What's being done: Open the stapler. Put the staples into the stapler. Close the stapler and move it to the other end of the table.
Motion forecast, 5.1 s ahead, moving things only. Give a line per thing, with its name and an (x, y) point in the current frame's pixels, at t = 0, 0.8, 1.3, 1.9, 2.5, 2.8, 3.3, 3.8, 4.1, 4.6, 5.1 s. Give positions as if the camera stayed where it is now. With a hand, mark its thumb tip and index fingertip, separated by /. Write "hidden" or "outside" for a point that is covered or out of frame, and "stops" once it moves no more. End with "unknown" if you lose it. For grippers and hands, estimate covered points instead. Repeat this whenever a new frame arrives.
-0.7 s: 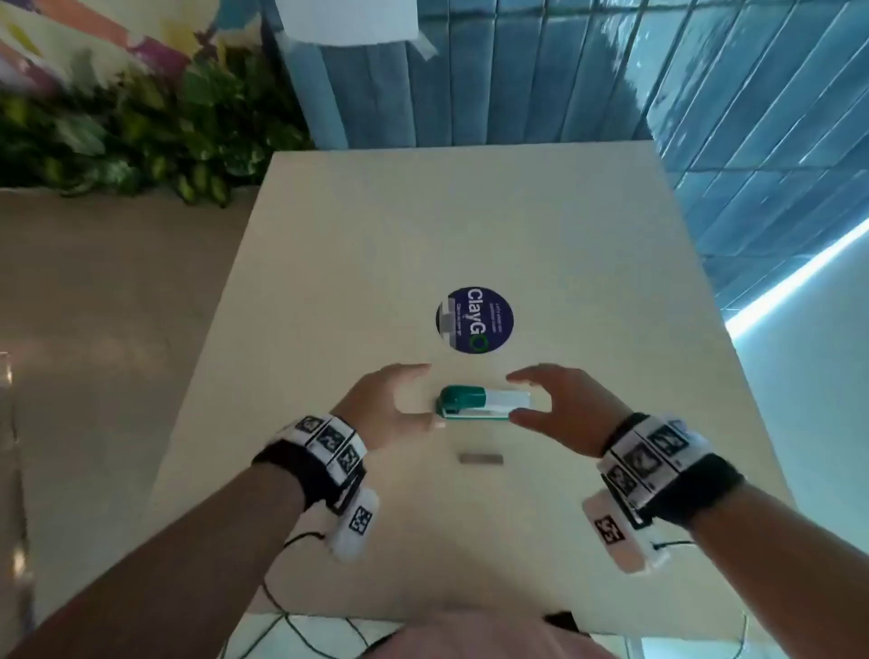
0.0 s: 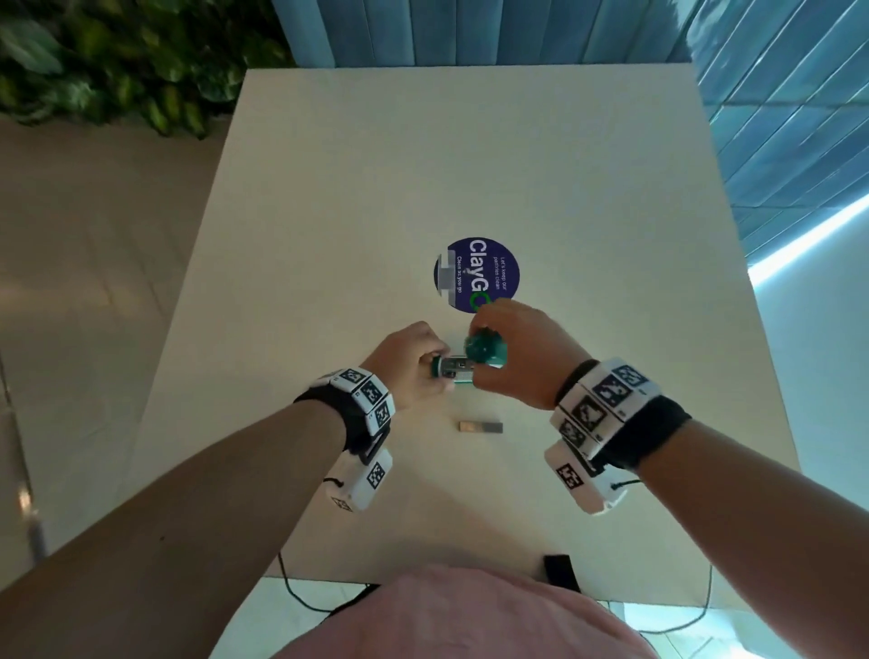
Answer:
green and white stapler: (471, 364) (520, 368) (523, 367) (528, 368) (526, 366) (526, 366) (526, 366) (526, 367) (526, 365) (495, 358) (459, 363)
strip of metal staples: (479, 427) (479, 427) (490, 429) (474, 366) (470, 362) (470, 360) (469, 362) hidden hidden hidden hidden
left hand: (451, 389)/(445, 365) (450, 387)/(450, 358) (483, 437)/(489, 420) (473, 373)/(474, 369) (474, 368)/(476, 360) (475, 366)/(476, 359) (474, 367)/(477, 360) (446, 388)/(445, 352) stops
right hand: (475, 372)/(475, 345) (585, 376)/(584, 356) (587, 378)/(586, 355) (588, 379)/(585, 357) (589, 379)/(585, 357) (589, 379)/(585, 357) (588, 380)/(585, 356) (590, 384)/(593, 345) (588, 381)/(596, 354) (519, 357)/(514, 326) (463, 370)/(455, 342)

